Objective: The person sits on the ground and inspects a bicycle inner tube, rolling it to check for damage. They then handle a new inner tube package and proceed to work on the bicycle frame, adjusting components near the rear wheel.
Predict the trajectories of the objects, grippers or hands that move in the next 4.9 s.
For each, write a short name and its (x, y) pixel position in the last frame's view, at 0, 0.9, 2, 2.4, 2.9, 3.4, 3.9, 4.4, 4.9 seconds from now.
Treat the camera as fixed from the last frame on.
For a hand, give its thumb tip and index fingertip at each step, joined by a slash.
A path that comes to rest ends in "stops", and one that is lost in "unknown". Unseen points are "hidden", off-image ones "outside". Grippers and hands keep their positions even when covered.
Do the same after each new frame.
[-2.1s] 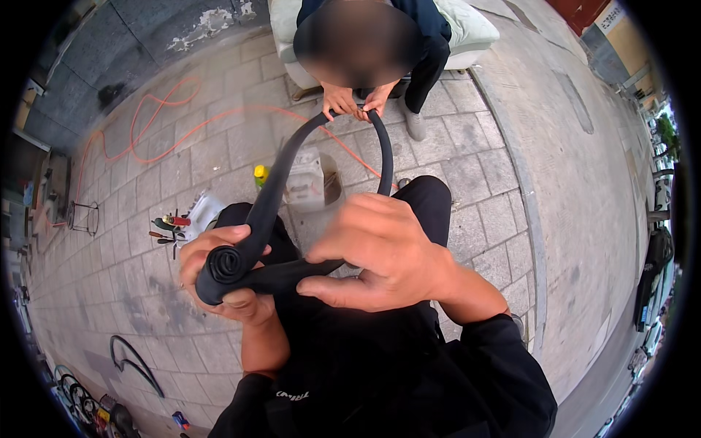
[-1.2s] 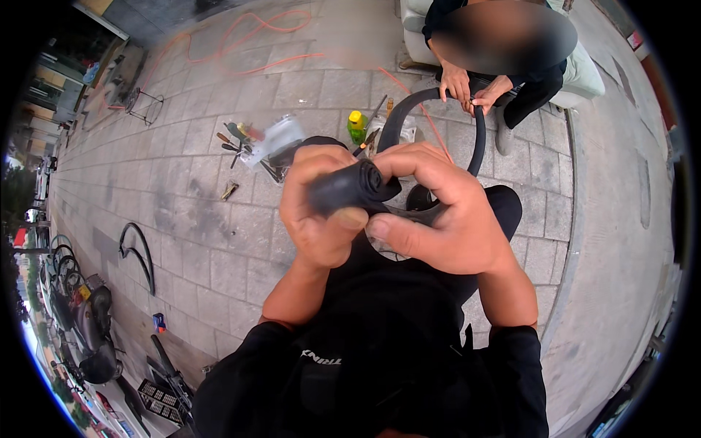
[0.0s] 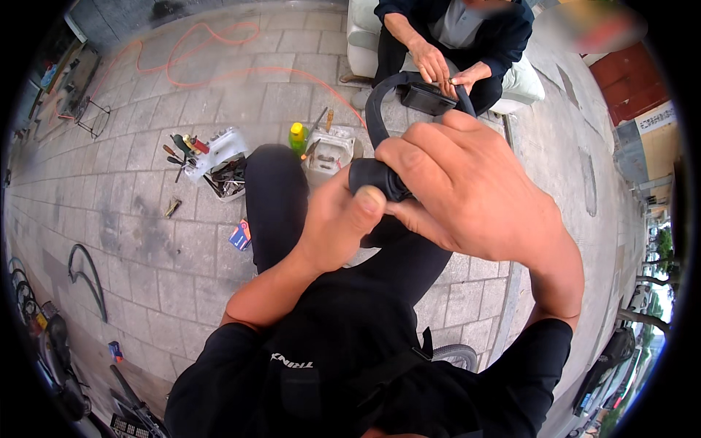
black bicycle inner tube: (376, 177) (323, 256) (301, 250) (300, 238) (315, 221) (318, 233) (323, 223) (330, 209) (328, 209)
left hand: (366, 199)/(390, 186) (330, 288)/(332, 229) (283, 258)/(304, 214) (264, 249)/(316, 196) (303, 245)/(304, 220) (328, 261)/(329, 230) (300, 241)/(337, 218) (322, 216)/(333, 201) (321, 234)/(328, 203)
right hand: (411, 211)/(393, 157) (339, 276)/(335, 240) (316, 251)/(316, 233) (313, 244)/(297, 213) (308, 240)/(319, 210) (322, 258)/(339, 218) (334, 233)/(313, 211) (336, 223)/(339, 201) (341, 221)/(343, 198)

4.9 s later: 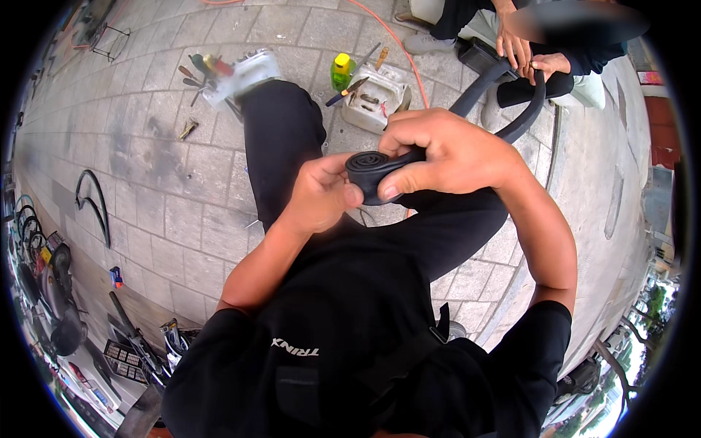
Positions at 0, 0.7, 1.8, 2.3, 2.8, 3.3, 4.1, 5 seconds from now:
black bicycle inner tube: (375, 172) (375, 158) (408, 165) (424, 184) (420, 179) (429, 166) (445, 164) (469, 156)
left hand: (360, 201)/(373, 161) (333, 151)/(385, 160) (387, 165)/(395, 164) (397, 198)/(408, 185) (391, 205)/(392, 173) (387, 201)/(387, 169) (394, 190)/(421, 162) (452, 188)/(443, 169)
right hand: (391, 195)/(397, 164) (399, 176)/(368, 127) (404, 159)/(414, 130) (448, 222)/(418, 151) (436, 183)/(428, 168) (423, 169)/(419, 167) (426, 172)/(426, 168) (455, 165)/(450, 173)

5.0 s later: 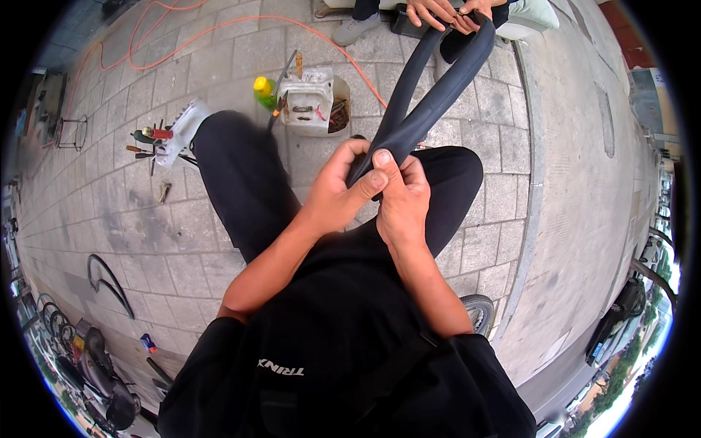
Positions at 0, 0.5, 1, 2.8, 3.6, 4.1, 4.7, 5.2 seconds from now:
black bicycle inner tube: (398, 134) (393, 136) (402, 124) (414, 109) (429, 109) (427, 101) (436, 95) (440, 77)
left hand: (385, 177)/(377, 157) (383, 186)/(364, 124) (387, 155)/(386, 155) (410, 115)/(402, 132) (425, 121)/(422, 130) (439, 128)/(407, 127) (437, 102)/(436, 106) (436, 89)/(422, 85)
right hand: (383, 150)/(386, 159) (378, 155)/(375, 163) (365, 174)/(386, 157) (372, 167)/(403, 140) (415, 141)/(401, 142) (405, 143)/(402, 136) (407, 147)/(422, 118) (401, 132)/(432, 101)

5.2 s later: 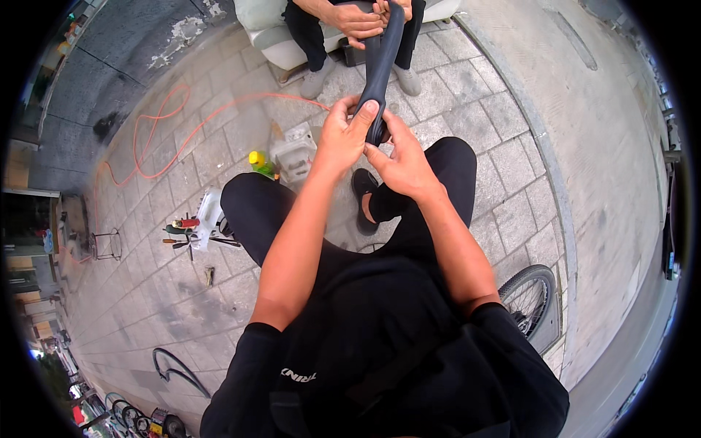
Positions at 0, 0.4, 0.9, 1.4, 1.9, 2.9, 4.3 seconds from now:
black bicycle inner tube: (376, 90) (371, 87) (384, 103) (395, 101) (403, 88) (400, 85) (402, 82)
left hand: (372, 102)/(369, 104) (371, 105)/(364, 115) (391, 130)/(371, 113) (395, 134)/(379, 111) (399, 125)/(385, 80) (388, 121)/(383, 75) (401, 91)/(388, 90)
right hand: (369, 150)/(381, 112) (369, 148)/(371, 107) (382, 121)/(385, 117) (398, 119)/(401, 116) (402, 101)/(397, 100) (396, 100)/(386, 97) (388, 118)/(394, 94)

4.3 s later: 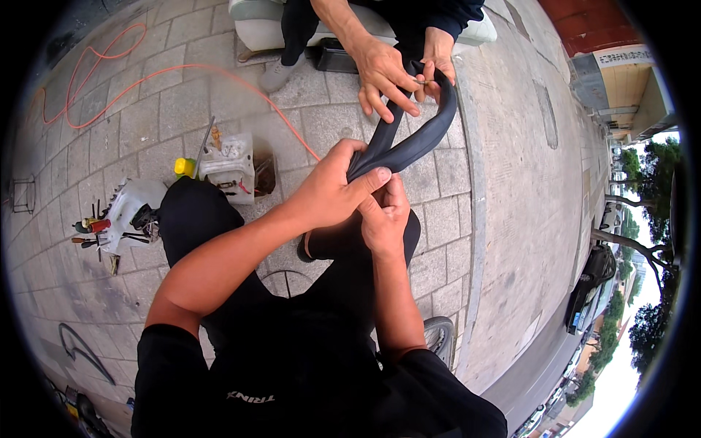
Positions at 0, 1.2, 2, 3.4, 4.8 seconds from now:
black bicycle inner tube: (389, 153) (390, 147) (393, 141) (386, 134) (398, 115)
left hand: (386, 174)/(367, 152) (382, 166)/(367, 154) (380, 178)/(384, 126) (386, 156)/(359, 125) (389, 144)/(381, 125)
right hand: (356, 192)/(371, 158) (388, 178)/(378, 161) (387, 153)/(376, 155) (369, 164)/(385, 133) (406, 119)/(377, 114)

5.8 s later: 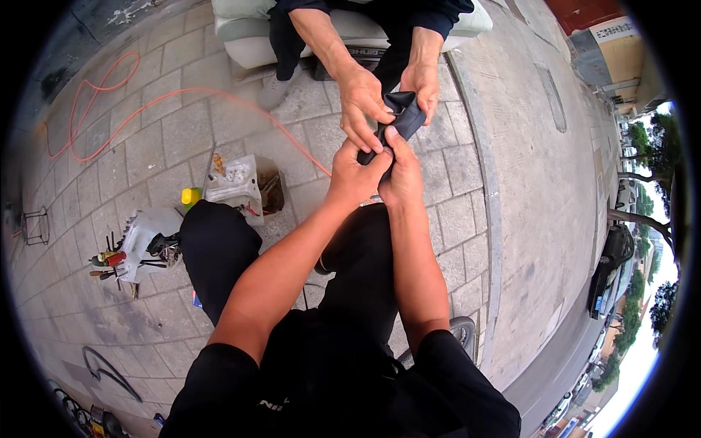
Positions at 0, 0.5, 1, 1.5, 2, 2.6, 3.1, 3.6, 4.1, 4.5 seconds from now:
left hand: (388, 151)/(382, 143) (386, 155)/(382, 134) (395, 148)/(384, 120) (385, 132)/(381, 119) (391, 131)/(388, 124) (389, 135)/(386, 126) (387, 135)/(383, 132) (387, 132)/(382, 124) (387, 134)/(386, 124) (389, 133)/(387, 126)
right hand: (393, 130)/(381, 127) (398, 144)/(374, 151) (400, 142)/(387, 136) (392, 142)/(385, 128) (391, 158)/(393, 140) (415, 134)/(388, 101) (406, 134)/(393, 113) (403, 135)/(393, 116) stops

